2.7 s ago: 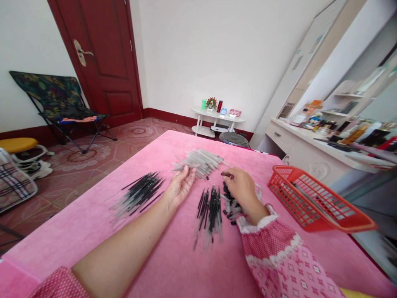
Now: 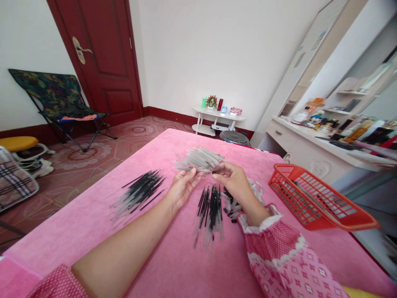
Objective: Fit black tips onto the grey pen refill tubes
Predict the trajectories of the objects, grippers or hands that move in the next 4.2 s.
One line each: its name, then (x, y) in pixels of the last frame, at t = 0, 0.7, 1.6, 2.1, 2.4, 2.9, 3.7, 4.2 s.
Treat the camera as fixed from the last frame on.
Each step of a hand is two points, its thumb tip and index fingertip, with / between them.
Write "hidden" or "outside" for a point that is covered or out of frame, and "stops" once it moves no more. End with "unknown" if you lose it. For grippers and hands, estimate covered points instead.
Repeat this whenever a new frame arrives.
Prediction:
small black pen tip: (213, 172) (212, 174) hidden hidden hidden hidden (193, 190) (191, 190)
left hand: (196, 171)/(195, 168) (200, 173)/(198, 170) (199, 172)/(197, 169) (199, 173)/(198, 170) (199, 173)/(197, 170) (200, 174)/(198, 170) (200, 171)/(206, 171) (200, 172)/(206, 172)
right hand: (212, 175)/(213, 171) (213, 176)/(213, 172) (213, 172)/(214, 180) (212, 171)/(214, 182) (211, 173)/(212, 182) (212, 171)/(213, 184) (251, 193)/(242, 189) (249, 197)/(238, 191)

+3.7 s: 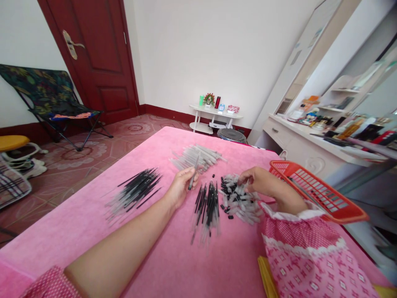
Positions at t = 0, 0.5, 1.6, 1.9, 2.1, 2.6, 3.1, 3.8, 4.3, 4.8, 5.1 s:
translucent grey pen barrel: (194, 173) (195, 171) (204, 172) (209, 175) (210, 176) (212, 176) (212, 177) (215, 174) (297, 152) (305, 174) (310, 188)
translucent grey pen cap: hidden hidden hidden (230, 163) (230, 162) (224, 169) (221, 174) (226, 166) hidden hidden hidden
left hand: (196, 169)/(202, 168) (197, 169)/(203, 169) (204, 174)/(210, 175) (208, 178)/(213, 180) (209, 180)/(213, 180) (209, 178)/(207, 189) (205, 184)/(209, 181) (207, 179)/(212, 178) (205, 176)/(210, 178) (206, 179)/(210, 181) (203, 176)/(206, 178)
right hand: (248, 189)/(238, 186) (245, 193)/(235, 187) (232, 188)/(230, 188) (230, 165)/(227, 166) (231, 162)/(228, 165) (224, 171)/(221, 171) (220, 173)/(221, 177) (225, 164)/(225, 166) (312, 150)/(314, 149) (312, 163)/(315, 164) (246, 165)/(241, 165)

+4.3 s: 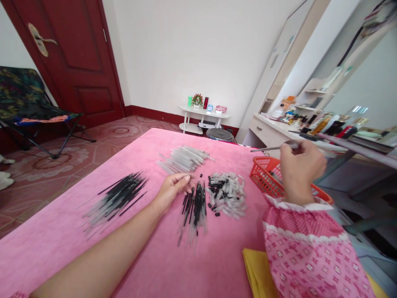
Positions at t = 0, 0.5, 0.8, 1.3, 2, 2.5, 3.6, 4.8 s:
translucent grey pen barrel: (273, 148) (281, 168) (284, 180) hidden hidden hidden hidden hidden
translucent grey pen barrel: hidden hidden hidden (173, 173) (180, 172) (178, 171) (184, 171) (186, 172)
thin black ink refill: hidden hidden hidden hidden hidden (186, 204) (210, 159) hidden
left hand: (190, 177)/(196, 177) (192, 179)/(196, 181) (188, 176)/(192, 178) (167, 175)/(177, 169) (183, 174)/(188, 168) (180, 172)/(185, 166) (186, 175)/(189, 170) (187, 176)/(191, 171)
right hand: (285, 146)/(288, 145) (287, 157)/(290, 158) (229, 163)/(226, 163) (203, 185)/(200, 185) (192, 199)/(186, 199) (192, 207)/(187, 210) (217, 157)/(218, 156) (208, 174)/(197, 171)

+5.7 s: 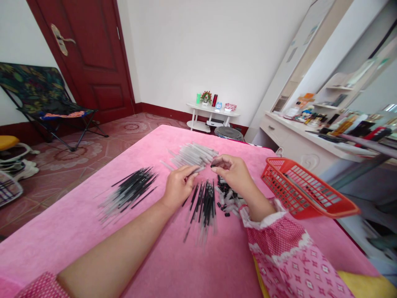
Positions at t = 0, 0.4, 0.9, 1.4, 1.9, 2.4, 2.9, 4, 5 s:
translucent grey pen barrel: (195, 171) (197, 173) (199, 174) (199, 175) (200, 175) (200, 176) (200, 176) (188, 166) (185, 167)
small black pen tip: (212, 166) (209, 169) (208, 170) hidden hidden hidden hidden (196, 160) (169, 164)
left hand: (197, 174)/(202, 169) (198, 175)/(204, 170) (197, 177)/(204, 171) (197, 179)/(206, 172) (198, 179)/(207, 173) (198, 179)/(207, 173) (199, 179)/(208, 173) (191, 169)/(193, 163) (184, 162)/(182, 162)
right hand: (213, 169)/(211, 165) (211, 171)/(207, 167) (211, 172)/(207, 168) (208, 169)/(210, 178) (207, 170)/(211, 178) (207, 171)/(212, 181) (208, 169)/(214, 182) (233, 196)/(226, 192) (220, 176)/(218, 177)

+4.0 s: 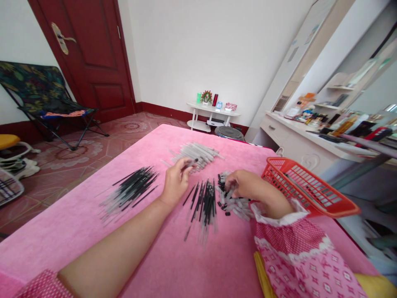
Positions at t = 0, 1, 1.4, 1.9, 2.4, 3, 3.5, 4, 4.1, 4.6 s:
translucent grey pen barrel: (189, 165) (186, 166) (186, 166) (188, 168) (191, 168) (192, 169) (195, 171) (271, 140) (287, 145) hidden
small black pen tip: (197, 160) (170, 163) (169, 163) (170, 164) (171, 165) (170, 161) (180, 160) hidden hidden hidden
translucent grey pen cap: hidden (220, 169) (214, 166) (211, 173) (210, 171) (211, 176) hidden hidden hidden hidden
left hand: (192, 168)/(194, 162) (185, 161)/(183, 161) (184, 161)/(183, 161) (185, 162)/(184, 162) (185, 164)/(185, 164) (188, 164)/(186, 164) (195, 166)/(196, 166) (188, 162)/(197, 165) stops
right hand: (234, 195)/(227, 191) (221, 176)/(219, 176) (215, 168)/(210, 163) (211, 175)/(206, 173) (212, 174)/(208, 175) (209, 176)/(211, 179) (206, 181)/(205, 179) (267, 150)/(267, 151) (289, 158)/(291, 161) (252, 170)/(252, 172)

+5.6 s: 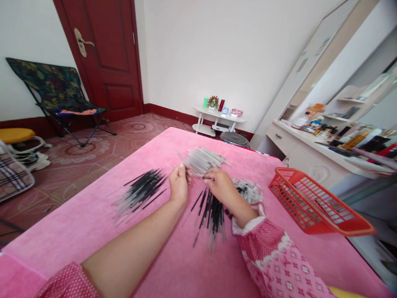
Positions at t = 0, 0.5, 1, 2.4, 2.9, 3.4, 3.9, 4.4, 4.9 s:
translucent grey pen barrel: (194, 174) (189, 169) (185, 168) (188, 171) (189, 171) (190, 171) (191, 171) (192, 171) (195, 172)
thin black ink refill: hidden hidden (199, 189) (219, 164) (219, 165) hidden hidden hidden hidden
small black pen tip: hidden hidden hidden hidden hidden hidden (225, 181) (219, 173) (215, 174)
left hand: (185, 164)/(191, 170) (194, 165)/(198, 168) (186, 163)/(188, 164) (192, 169)/(193, 168) (194, 169)/(195, 168) (194, 169)/(195, 169) (195, 169)/(196, 169) (197, 169)/(197, 169) (199, 170)/(199, 171)
right hand: (206, 180)/(202, 181) (207, 180)/(202, 183) (198, 192)/(195, 192) (227, 164)/(228, 161) (226, 165)/(225, 163) (230, 177)/(228, 177) (229, 183)/(227, 183) (219, 174)/(216, 170) (214, 177)/(214, 171)

